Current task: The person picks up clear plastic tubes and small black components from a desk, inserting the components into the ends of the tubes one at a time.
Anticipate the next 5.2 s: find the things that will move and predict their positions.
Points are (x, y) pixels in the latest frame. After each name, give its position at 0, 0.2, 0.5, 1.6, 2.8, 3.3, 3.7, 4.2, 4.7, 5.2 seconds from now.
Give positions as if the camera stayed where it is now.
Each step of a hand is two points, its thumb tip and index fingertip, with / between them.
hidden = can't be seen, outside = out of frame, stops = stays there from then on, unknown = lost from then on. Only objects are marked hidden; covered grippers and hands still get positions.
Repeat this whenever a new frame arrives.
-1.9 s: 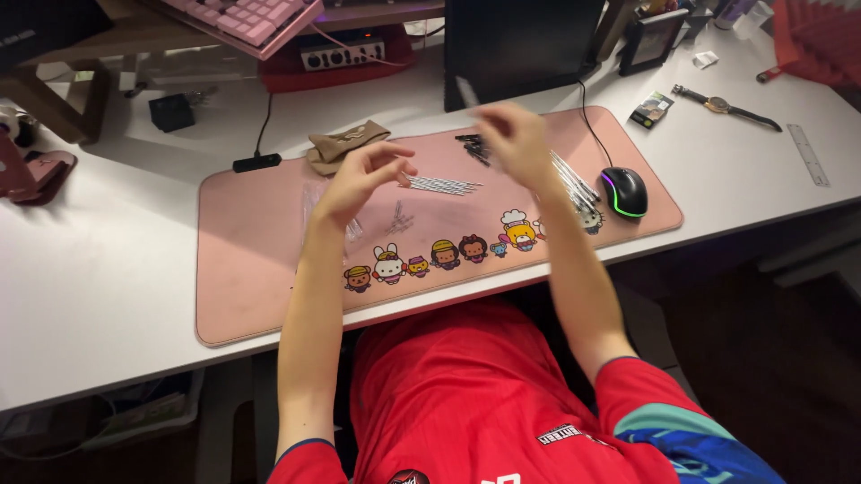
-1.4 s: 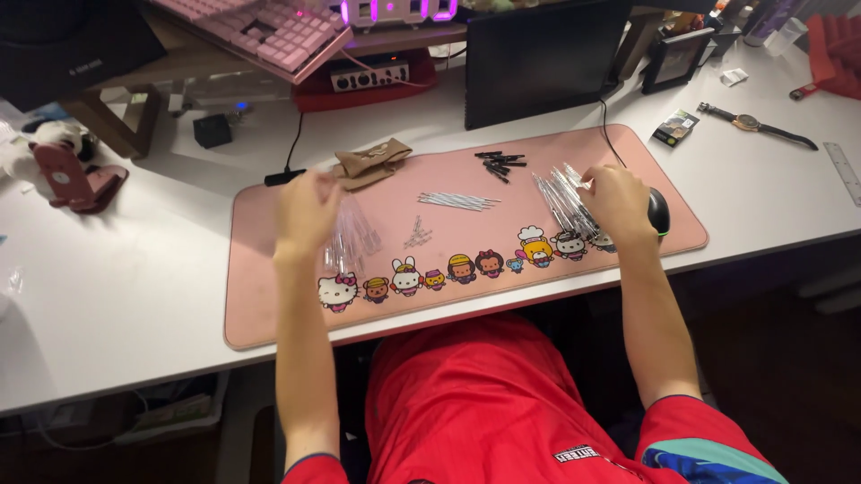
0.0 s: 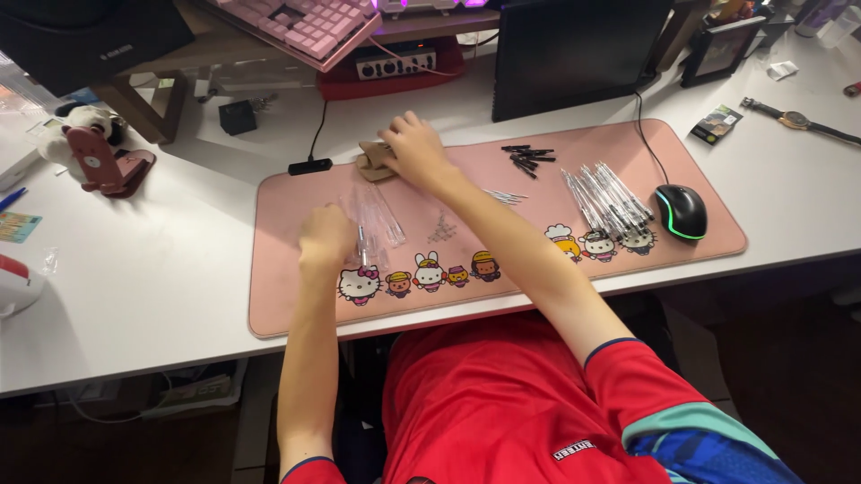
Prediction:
tan sock: (378, 159) (380, 161) (409, 147) (403, 136) (433, 127) (436, 127) (435, 133) stops
clear plastic tube: hidden hidden (342, 155) (441, 112) (441, 134) (442, 134) (442, 135) (444, 134) (441, 130) (417, 129)
left hand: (343, 225)/(335, 229) (347, 222)/(338, 231) (338, 169)/(335, 174) (438, 136)/(428, 129) (445, 142)/(438, 145) (443, 139)/(438, 144) (433, 139)/(431, 146) (431, 137)/(428, 144) (431, 130)/(424, 142) (425, 130)/(425, 120)
right hand: (384, 158)/(381, 136) (392, 152)/(390, 147) (431, 117)/(430, 110) (435, 114)/(435, 121) (458, 96)/(452, 95) (456, 96)/(453, 93) (473, 96)/(470, 92) (473, 98)/(472, 92) (478, 101)/(468, 100) (460, 103)/(452, 105)

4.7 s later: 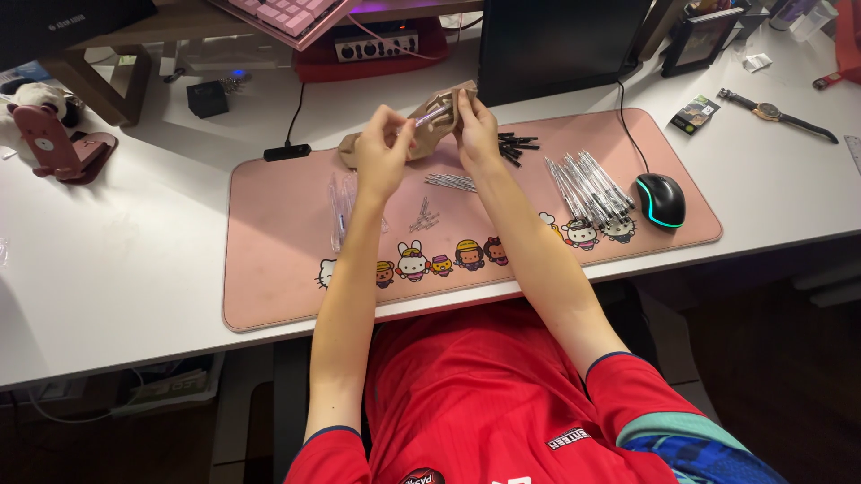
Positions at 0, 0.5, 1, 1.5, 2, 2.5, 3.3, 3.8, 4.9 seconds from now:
clear plastic tube: (424, 121) (399, 120) (409, 110) (424, 127) (420, 125) (419, 124) (422, 124) stops
left hand: (413, 121)/(406, 134) (408, 121)/(408, 110) (412, 119)/(414, 134) (426, 131)/(425, 138) (421, 133)/(420, 136) (420, 134)/(413, 134) (427, 134)/(423, 140) stops
right hand: (462, 91)/(451, 90) (444, 93)/(435, 95) (437, 95)/(428, 94) (433, 94)/(428, 95) (433, 90)/(427, 87) (423, 97)/(422, 93) (435, 93)/(433, 88) (432, 94)/(431, 89) (437, 82)/(433, 84)

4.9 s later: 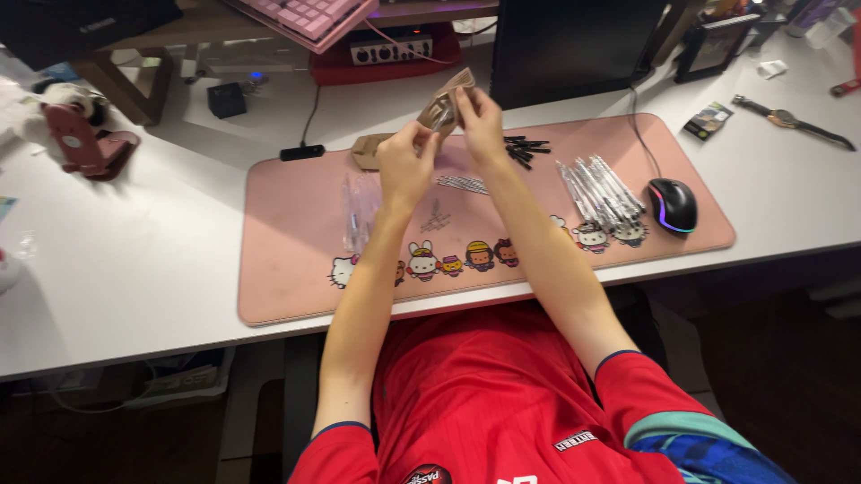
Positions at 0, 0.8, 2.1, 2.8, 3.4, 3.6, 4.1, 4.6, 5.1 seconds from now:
tan sock: (430, 120) (405, 135) (428, 139) stops
clear plastic tube: (437, 122) (387, 96) (378, 117) (382, 117) (407, 123) (408, 124) (398, 123) stops
left hand: (438, 135)/(433, 136) (382, 112)/(376, 97) (374, 121)/(387, 104) (378, 123)/(389, 104) (406, 127)/(406, 114) (407, 130)/(409, 122) (395, 127)/(400, 119) stops
right hand: (450, 86)/(446, 88) (411, 153)/(413, 134) (469, 128)/(468, 127) (468, 128)/(467, 129) (458, 140)/(457, 136) (448, 161)/(447, 156) (443, 194)/(437, 191) (439, 201)/(436, 198) (440, 194)/(441, 187)

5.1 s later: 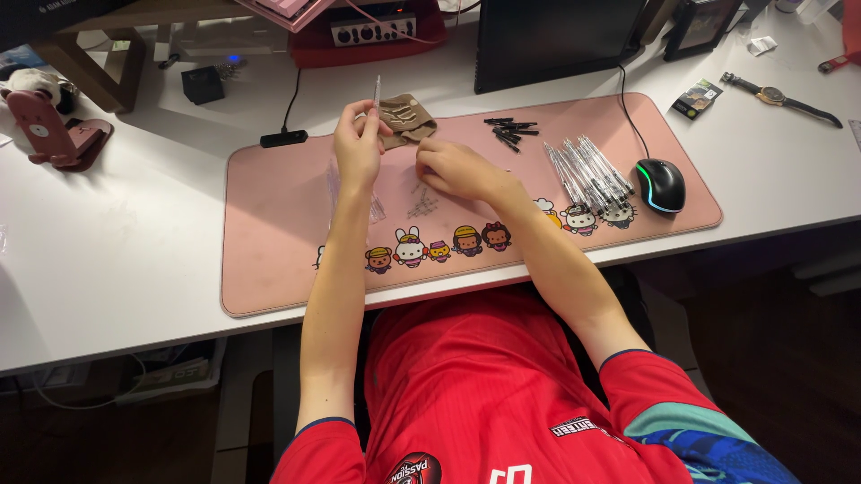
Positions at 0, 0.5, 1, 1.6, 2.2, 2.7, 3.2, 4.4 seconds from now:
clear plastic tube: (377, 108) (383, 111) (389, 109) (389, 108) (380, 110) (384, 109) (389, 111) (421, 119)
thin white pen refill: hidden (426, 138) (423, 127) (427, 124) (441, 107) (440, 116) (442, 114) (472, 105)
left hand: (372, 111)/(376, 104) (407, 120)/(402, 120) (421, 134)/(415, 127) (398, 110)/(415, 126) (369, 97)/(385, 99) (373, 98)/(390, 99) (381, 100)/(398, 101) (416, 123)/(415, 113)
right hand: (423, 179)/(424, 173) (429, 142)/(428, 138) (433, 133)/(429, 129) (432, 118)/(431, 110) (446, 104)/(446, 99) (445, 106)/(445, 100) (442, 108)/(443, 103) (460, 95)/(458, 90)

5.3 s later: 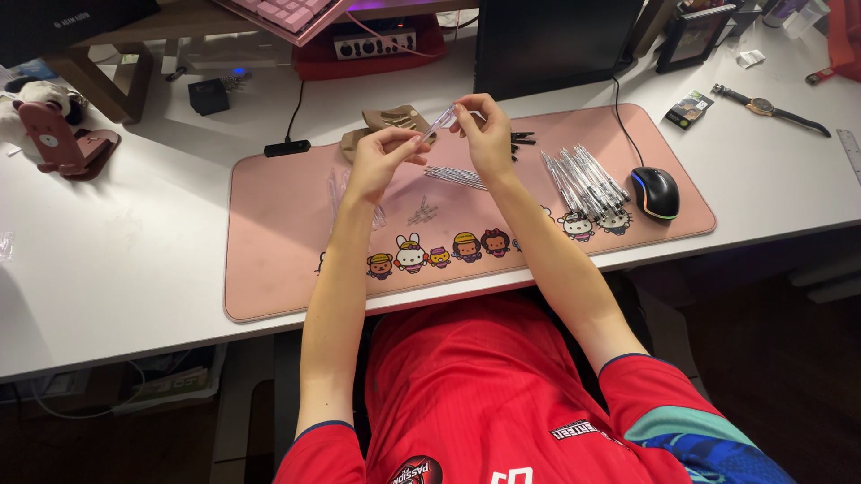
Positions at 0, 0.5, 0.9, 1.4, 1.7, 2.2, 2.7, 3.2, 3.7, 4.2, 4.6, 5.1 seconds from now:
tan sock: (393, 124) (393, 124) (393, 124) (377, 120) (373, 119) (402, 114) (414, 115) (409, 116) (423, 110) (417, 109) (427, 106) (420, 108)
clear plastic tube: (425, 136) (426, 145) (406, 142) (389, 153) (389, 155) (388, 160) (402, 175) hidden hidden hidden (398, 191) (398, 191)
thin white pen refill: (474, 117) (474, 140) (474, 155) (474, 171) (478, 171) hidden hidden hidden hidden hidden (422, 137) (420, 98)
left hand: (423, 138)/(422, 130) (428, 146)/(428, 139) (417, 141)/(413, 136) (392, 149)/(384, 142) (393, 151)/(385, 146) (393, 153)/(390, 154) (405, 158)/(397, 161) (454, 152)/(458, 156) (455, 158)/(465, 161) (463, 154)/(470, 149) (380, 138)/(391, 141) (422, 117)/(422, 114)
right hand: (458, 106)/(456, 101) (445, 116)/(447, 102) (416, 107)/(418, 95) (390, 132)/(386, 124) (388, 137)/(386, 123) (428, 94)/(427, 88) (441, 94)/(439, 87) (446, 91)/(445, 85) (449, 88)/(448, 83) (454, 88)/(454, 83) (456, 89)/(453, 83) (435, 102)/(433, 95)

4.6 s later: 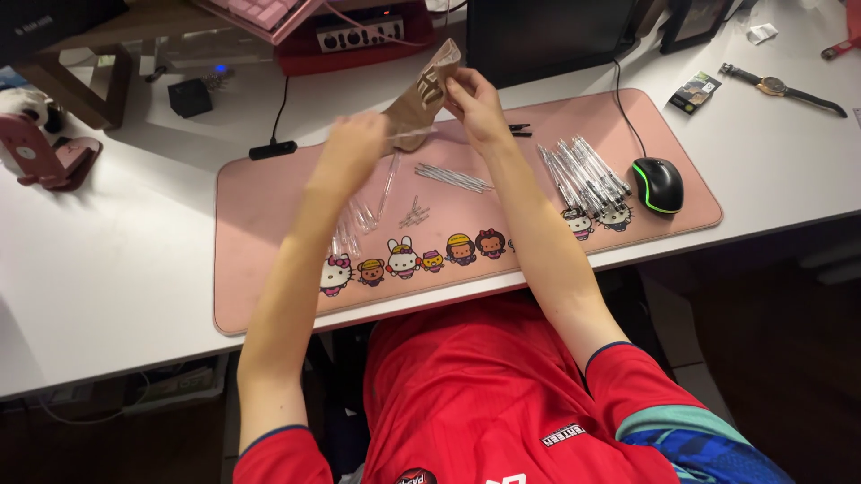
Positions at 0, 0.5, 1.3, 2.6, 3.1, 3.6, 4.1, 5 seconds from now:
thin white pen refill: (416, 132) (412, 92) (423, 98) (402, 98) (385, 99) (412, 98) stops
left hand: (372, 135)/(383, 138) (414, 111)/(415, 108) (416, 118)/(420, 114) (401, 102)/(397, 92) (379, 95)/(393, 94) (414, 107)/(420, 121) stops
right hand: (448, 80)/(446, 74) (427, 95)/(425, 88) (410, 95)/(412, 95) (436, 81)/(430, 77) (430, 85)/(426, 81) (413, 92)/(409, 88) (408, 95)/(409, 90) (418, 89)/(416, 83)

